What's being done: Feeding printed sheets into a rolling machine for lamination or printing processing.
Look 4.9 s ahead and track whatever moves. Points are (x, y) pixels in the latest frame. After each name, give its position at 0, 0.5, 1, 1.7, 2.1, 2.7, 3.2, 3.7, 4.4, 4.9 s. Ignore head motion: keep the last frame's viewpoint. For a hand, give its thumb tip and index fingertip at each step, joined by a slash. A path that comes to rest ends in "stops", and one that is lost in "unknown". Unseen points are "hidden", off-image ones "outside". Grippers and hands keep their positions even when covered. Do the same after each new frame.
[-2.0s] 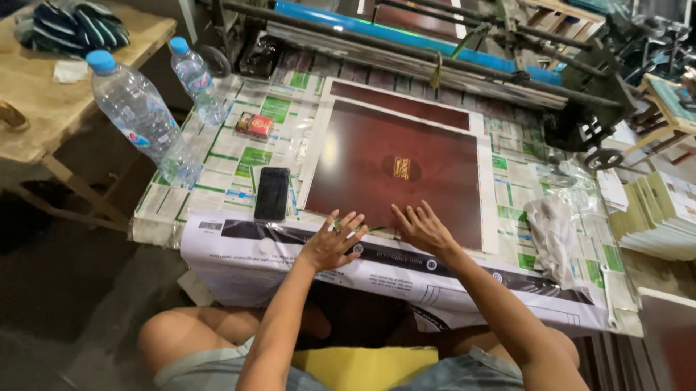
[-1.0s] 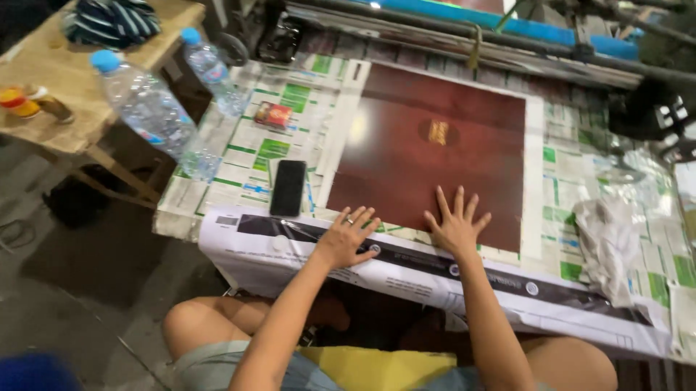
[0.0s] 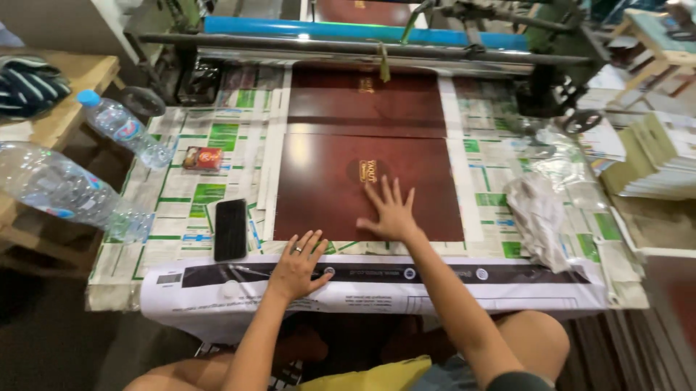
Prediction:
maroon printed sheet with gold logo: (368, 174) (359, 186) (360, 180) (357, 151) (354, 125) (352, 110) (345, 86) stops
maroon printed sheet with gold logo: hidden hidden hidden hidden (325, 174) (325, 174) (334, 163) (320, 167) (346, 135) (365, 128)
right hand: (360, 220)/(373, 185) (361, 239)/(367, 203) (360, 240)/(349, 213) (395, 199)/(384, 187) (373, 204)/(379, 178) (368, 177)/(377, 151) (366, 231)/(375, 188) (386, 194)/(386, 186) (371, 213)/(378, 186) (368, 207)/(377, 180)

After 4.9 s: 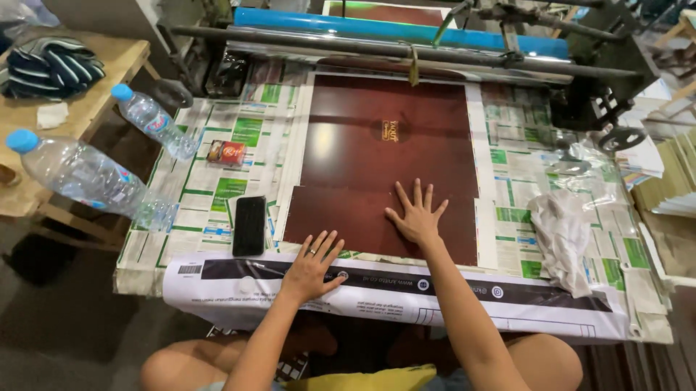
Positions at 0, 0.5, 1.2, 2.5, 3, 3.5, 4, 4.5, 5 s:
maroon printed sheet with gold logo: (389, 131) (394, 118) (395, 87) hidden hidden hidden hidden hidden hidden
maroon printed sheet with gold logo: (375, 220) (375, 220) (385, 185) (390, 166) (388, 128) (390, 103) (386, 103) hidden hidden
maroon printed sheet with gold logo: hidden hidden hidden hidden (370, 203) (370, 203) (371, 196) (377, 207) (383, 186)
left hand: (344, 278)/(341, 241) (345, 282)/(341, 245) (344, 275)/(340, 241) (347, 272)/(344, 237) (347, 273)/(343, 239) (347, 274)/(343, 241) (347, 272)/(343, 239) (306, 245)/(276, 223) (349, 267)/(342, 238)
right hand: (386, 210)/(398, 182) (385, 200)/(399, 172) (380, 188)/(398, 160) (385, 257)/(396, 228) (387, 210)/(398, 182) (382, 177)/(397, 150) (378, 248)/(391, 208) (384, 249)/(393, 212) (401, 217)/(406, 204)

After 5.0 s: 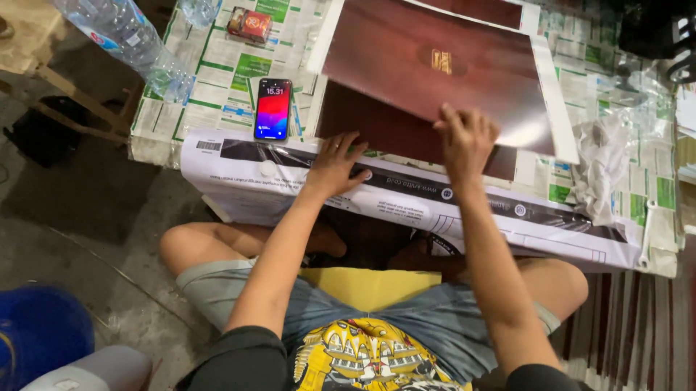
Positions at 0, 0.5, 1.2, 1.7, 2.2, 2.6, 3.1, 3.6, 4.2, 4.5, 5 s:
maroon printed sheet with gold logo: (440, 62) (433, 57) (448, 10) outside outside hidden hidden hidden hidden hidden hidden
maroon printed sheet with gold logo: (397, 128) (397, 128) (397, 128) (397, 128) (428, 79) (421, 82) (420, 81) (433, 59) (431, 29) (434, 3) outside
maroon printed sheet with gold logo: hidden hidden hidden hidden hidden hidden hidden hidden (405, 100) (405, 100) (416, 61)
left hand: (368, 174)/(364, 144) (367, 177)/(364, 145) (366, 178)/(364, 146) (366, 177)/(363, 146) (366, 178)/(364, 146) (362, 177)/(367, 162) (363, 181)/(368, 162) (366, 185)/(368, 142) stops
right hand: (432, 125)/(440, 112) (415, 152)/(430, 126) (417, 111)/(437, 83) (415, 80)/(439, 51) (395, 162)/(415, 123) (395, 149)/(408, 114) (397, 159)/(405, 116) (431, 116)/(429, 105) (407, 119)/(426, 92) (408, 92)/(428, 65) (403, 91)/(430, 57)

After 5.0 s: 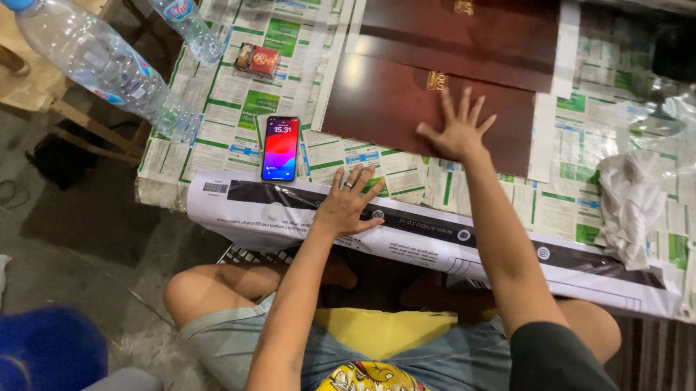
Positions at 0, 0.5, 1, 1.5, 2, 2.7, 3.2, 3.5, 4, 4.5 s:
maroon printed sheet with gold logo: (435, 96) (436, 107) (445, 94) (449, 65) (460, 41) (471, 1) (471, 1) (471, 1) hidden hidden
maroon printed sheet with gold logo: hidden hidden hidden (426, 154) (426, 154) (434, 122) (437, 125) (451, 121) (452, 111) (463, 60)
left hand: (382, 220)/(382, 179) (384, 227)/(391, 192) (383, 228)/(389, 185) (383, 228)/(390, 187) (380, 219)/(389, 189) (376, 222)/(385, 193) (376, 221)/(386, 195) (373, 213)/(373, 185) stops
right hand: (420, 123)/(450, 87) (422, 179)/(428, 146) (443, 171)/(442, 160) (430, 164)/(447, 134) (430, 144)/(450, 112) (427, 122)/(452, 89) (415, 200)/(432, 160) (445, 163)/(450, 152) (428, 206)/(447, 177) (433, 155)/(455, 126)

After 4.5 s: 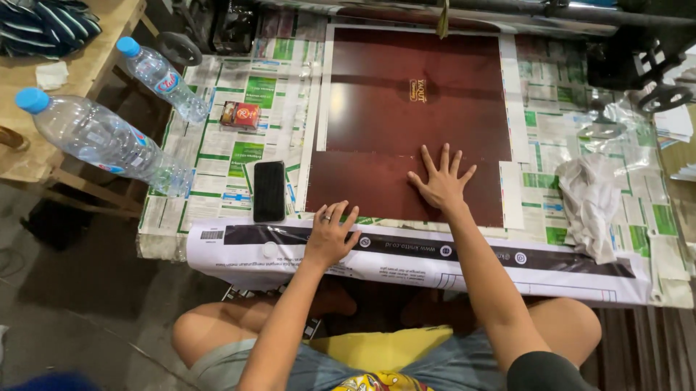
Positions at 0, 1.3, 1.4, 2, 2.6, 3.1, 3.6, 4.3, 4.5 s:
maroon printed sheet with gold logo: (418, 91) (417, 39) (417, 39) hidden hidden hidden hidden hidden hidden
maroon printed sheet with gold logo: (402, 187) (406, 146) (402, 149) (396, 142) (399, 99) (406, 74) (422, 46) stops
maroon printed sheet with gold logo: hidden hidden hidden hidden (396, 178) (396, 178) (399, 150) (407, 150) (411, 150)
left hand: (359, 231)/(355, 209) (360, 228)/(359, 202) (360, 235)/(358, 207) (363, 246)/(360, 210) (361, 244)/(359, 209) (361, 245)/(360, 212) (362, 242)/(361, 210) (364, 249)/(366, 220) (362, 248)/(359, 217)
right hand: (408, 175)/(424, 146) (395, 215)/(405, 178) (394, 215)/(400, 179) (398, 214)/(394, 190) (396, 185)/(409, 155) (396, 165)/(411, 135) (396, 140)/(414, 111) (390, 214)/(397, 180) (396, 189)/(407, 185)

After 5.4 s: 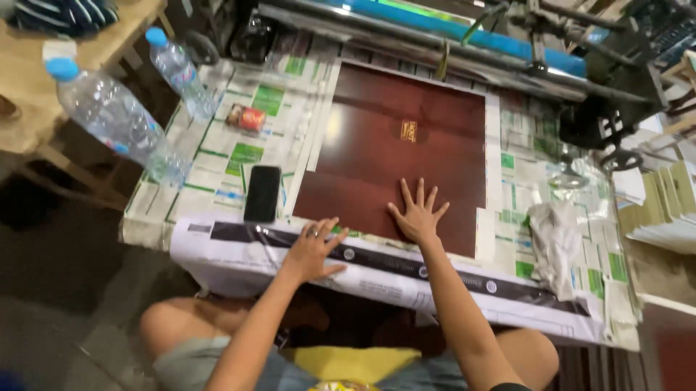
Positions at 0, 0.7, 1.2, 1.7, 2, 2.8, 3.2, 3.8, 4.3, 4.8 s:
maroon printed sheet with gold logo: (408, 131) (413, 104) (416, 95) (416, 95) (416, 95) hidden hidden hidden hidden hidden
maroon printed sheet with gold logo: (383, 212) (383, 212) (396, 180) (394, 179) (400, 186) (403, 160) (409, 131) (412, 108) (409, 85) (409, 85)
maroon printed sheet with gold logo: hidden hidden hidden hidden hidden hidden (387, 203) (387, 203) (393, 177) (399, 175)
right hand: (388, 202)/(404, 176) (389, 178)/(405, 154) (388, 180)/(411, 156) (380, 236)/(397, 201) (386, 247)/(399, 213) (391, 235)/(405, 210) (391, 207)/(406, 182) (389, 190)/(406, 164) (384, 187)/(406, 158) (380, 239)/(393, 199)

